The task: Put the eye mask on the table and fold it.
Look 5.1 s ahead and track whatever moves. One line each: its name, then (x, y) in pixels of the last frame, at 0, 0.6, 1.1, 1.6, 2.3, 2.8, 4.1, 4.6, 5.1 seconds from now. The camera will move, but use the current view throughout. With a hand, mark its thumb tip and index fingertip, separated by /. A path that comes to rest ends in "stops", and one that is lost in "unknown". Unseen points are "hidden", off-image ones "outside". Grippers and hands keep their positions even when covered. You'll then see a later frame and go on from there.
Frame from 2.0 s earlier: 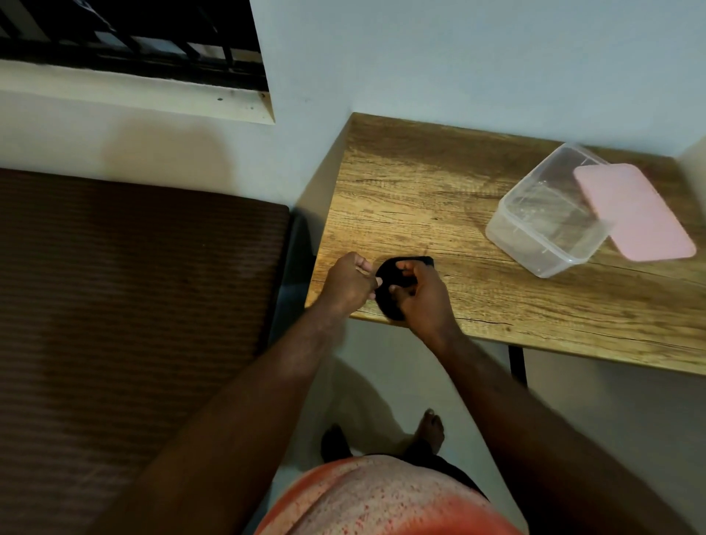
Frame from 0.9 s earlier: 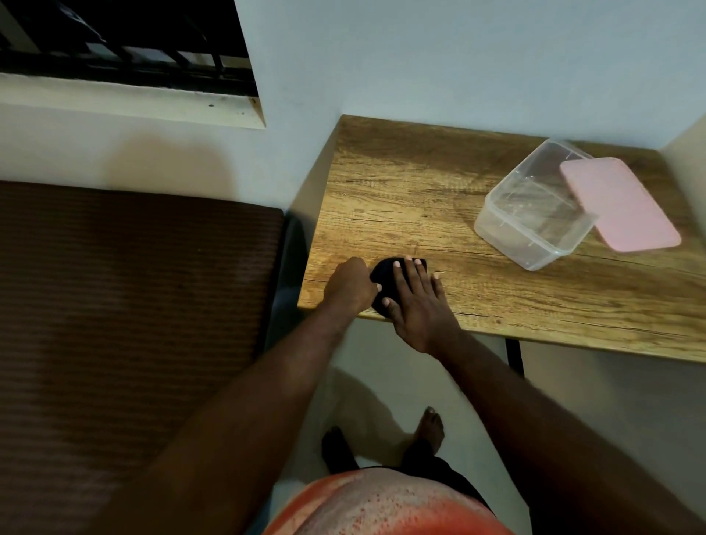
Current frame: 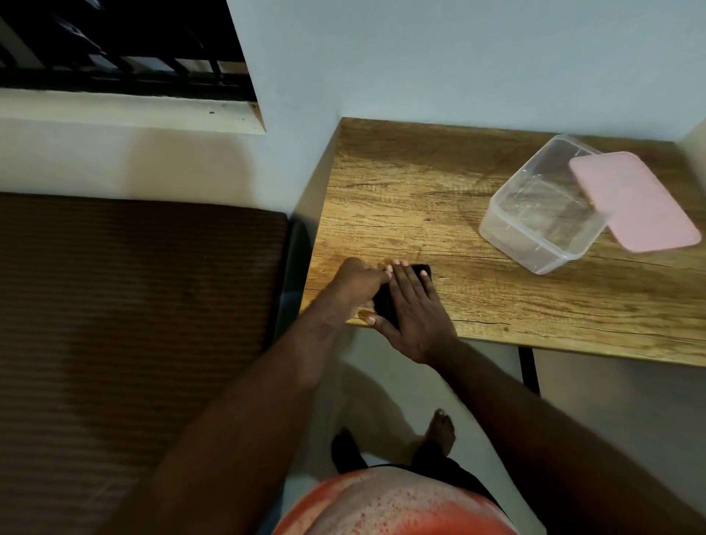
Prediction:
black eye mask: (399, 292) (400, 292) (404, 294) (409, 274) (402, 305) (404, 302) (400, 295) (395, 292) (405, 296)
left hand: (391, 271)/(385, 276) (384, 280)/(387, 275) (392, 285)/(387, 281) (414, 261)/(411, 262) (399, 271)/(398, 269) (402, 273)/(399, 268) (390, 263)/(388, 270) (391, 268)/(391, 264) (386, 269)/(394, 273)
right hand: (369, 314)/(391, 269) (386, 302)/(410, 263) (381, 322)/(422, 265) (416, 259)/(408, 258) (410, 272)/(401, 268) (413, 266)/(402, 265) (404, 258)/(406, 266) (394, 293)/(398, 265) (404, 305)/(416, 276)

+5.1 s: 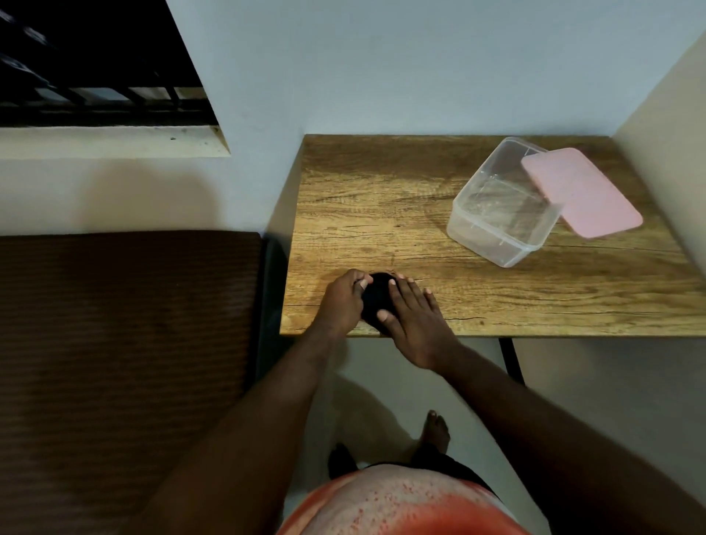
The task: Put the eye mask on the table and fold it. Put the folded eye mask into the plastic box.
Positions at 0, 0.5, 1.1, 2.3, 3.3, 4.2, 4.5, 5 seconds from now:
clear plastic box: (505, 204) (505, 204) (505, 204) (505, 204) (511, 198) (435, 189) (415, 188) (413, 192)
left hand: (362, 277)/(370, 280) (377, 268)/(375, 265) (379, 263)/(370, 280) (365, 268)/(361, 269) (487, 218)/(477, 242) (386, 188)/(365, 180) (389, 222)/(387, 219) (384, 219)/(386, 221)
right hand: (382, 311)/(392, 281) (391, 269)/(385, 280) (407, 268)/(408, 274) (382, 291)/(388, 259) (508, 252)/(510, 240) (470, 210)/(469, 207) (445, 218)/(448, 215) (444, 223)/(446, 222)

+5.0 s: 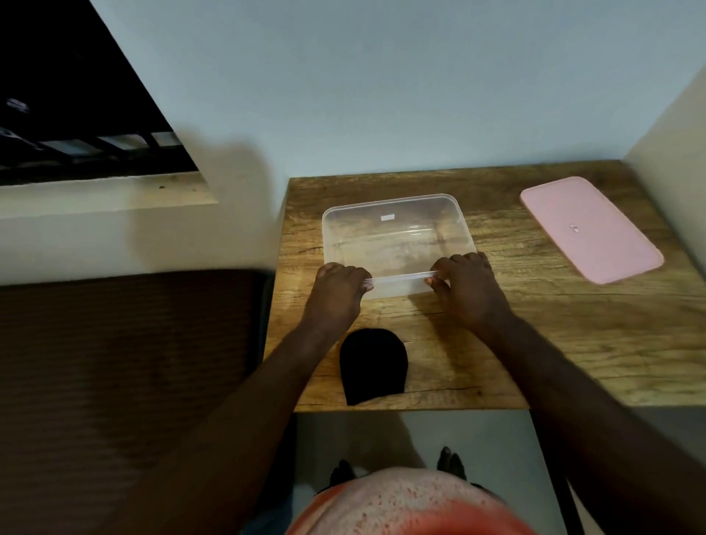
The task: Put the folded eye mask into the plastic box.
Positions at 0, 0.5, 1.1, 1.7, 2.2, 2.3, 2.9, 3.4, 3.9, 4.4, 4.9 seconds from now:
black eye mask: (373, 365) (373, 365) (373, 368) (371, 317) (358, 258) (366, 249) (358, 263) (354, 265) stops
left hand: (364, 281)/(367, 281) (340, 296)/(326, 278) (367, 345)/(352, 343) (350, 295)/(363, 282) (325, 247)/(333, 233) (314, 244)/(317, 231) (323, 254)/(321, 242) stops
right hand: (431, 280)/(434, 278) (397, 318)/(400, 306) (375, 348)/(383, 326) (391, 286)/(394, 279) (374, 248)/(364, 225) (381, 239)/(371, 218) (363, 266)/(360, 238) (356, 284)/(343, 252) (348, 288)/(341, 248) (348, 282)/(344, 248) (351, 284)/(339, 257)

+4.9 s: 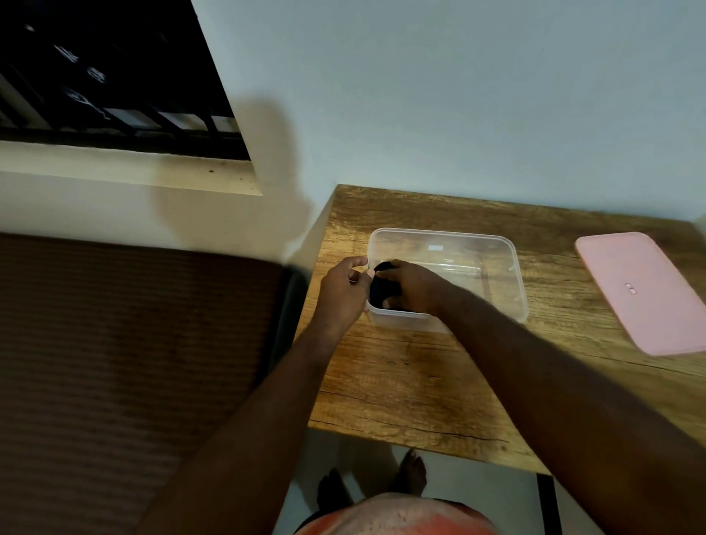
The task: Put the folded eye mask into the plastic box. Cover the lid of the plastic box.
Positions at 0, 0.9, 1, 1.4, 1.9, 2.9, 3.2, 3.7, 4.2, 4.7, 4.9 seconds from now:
pink plastic lid: (646, 291) (646, 291) (646, 291) (646, 291) (648, 293) (604, 358) (602, 367) (627, 307) (478, 290) (446, 250) (471, 224)
left hand: (368, 269)/(367, 257) (546, 303)/(559, 280) (580, 319)/(597, 288) (670, 354)/(677, 335) (656, 360)/(653, 344) (586, 373)/(565, 365) (586, 377)/(571, 367) (581, 317)/(557, 288) (419, 245)/(415, 239) (381, 229)/(376, 222) (419, 254)/(411, 238)
right hand: (387, 306)/(378, 275) (567, 316)/(570, 309) (601, 329)/(612, 316) (642, 358)/(663, 345) (656, 362)/(663, 353) (649, 394)/(678, 399) (665, 410)/(658, 416) (703, 351)/(689, 349) (577, 299)/(564, 298) (523, 283)/(523, 278) (493, 293)/(498, 283)

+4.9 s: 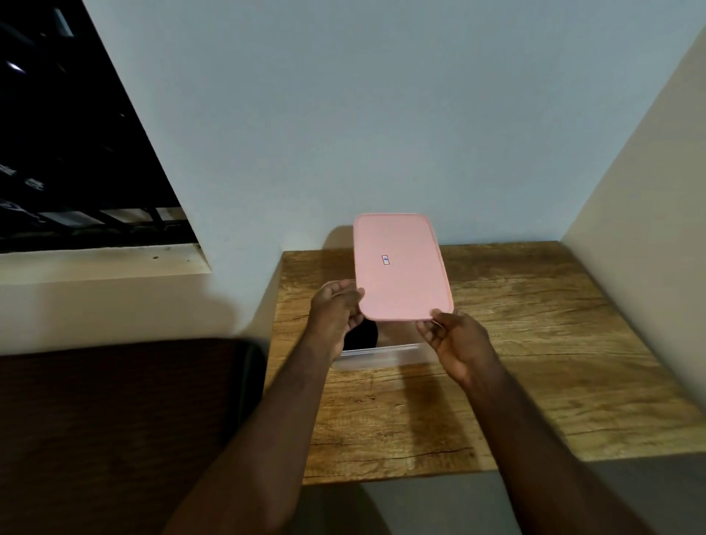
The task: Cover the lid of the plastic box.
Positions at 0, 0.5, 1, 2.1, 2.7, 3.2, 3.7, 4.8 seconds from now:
clear plastic box: (384, 329) (384, 329) (384, 329) (370, 318) (367, 319) (350, 314) (353, 310) (363, 325)
pink plastic lid: (400, 266) (399, 313) (388, 305) (371, 307) (371, 307) (355, 304) (356, 302) (366, 314)
left hand: (363, 295)/(354, 283) (331, 288)/(346, 282) (327, 294)/(327, 279) (309, 328)/(301, 337) (316, 335)/(321, 351) (283, 304)/(281, 319) (382, 336)/(384, 353) (331, 343)/(321, 354)
right hand: (428, 316)/(430, 307) (470, 303)/(467, 298) (461, 315)/(462, 304) (419, 314)/(412, 335) (326, 342)/(314, 360) (408, 331)/(401, 359) (406, 336)/(400, 355) (410, 348)/(402, 381)

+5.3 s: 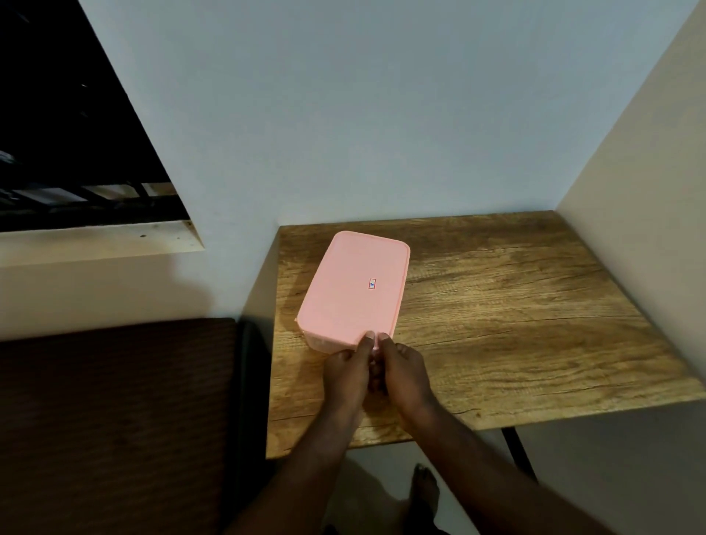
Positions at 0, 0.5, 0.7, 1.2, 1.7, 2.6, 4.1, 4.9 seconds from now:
clear plastic box: (354, 296) (363, 293) (359, 298) (351, 293) (351, 290) (356, 287) (353, 285) (351, 271)
pink plastic lid: (355, 289) (363, 286) (358, 288) (351, 283) (352, 281) (356, 279) (353, 276) (351, 262)
left hand: (371, 335)/(376, 349) (355, 333)/(353, 351) (313, 318)/(307, 330) (285, 285)/(279, 294) (400, 318)/(407, 333) (284, 299)/(280, 318) (276, 259)/(282, 284) (292, 226)/(295, 238)
right hand: (382, 337)/(368, 360) (361, 334)/(347, 364) (358, 336)/(351, 365) (410, 304)/(405, 329) (407, 311)/(400, 334) (410, 298)/(411, 308) (386, 271)/(406, 255) (404, 239)/(402, 243)

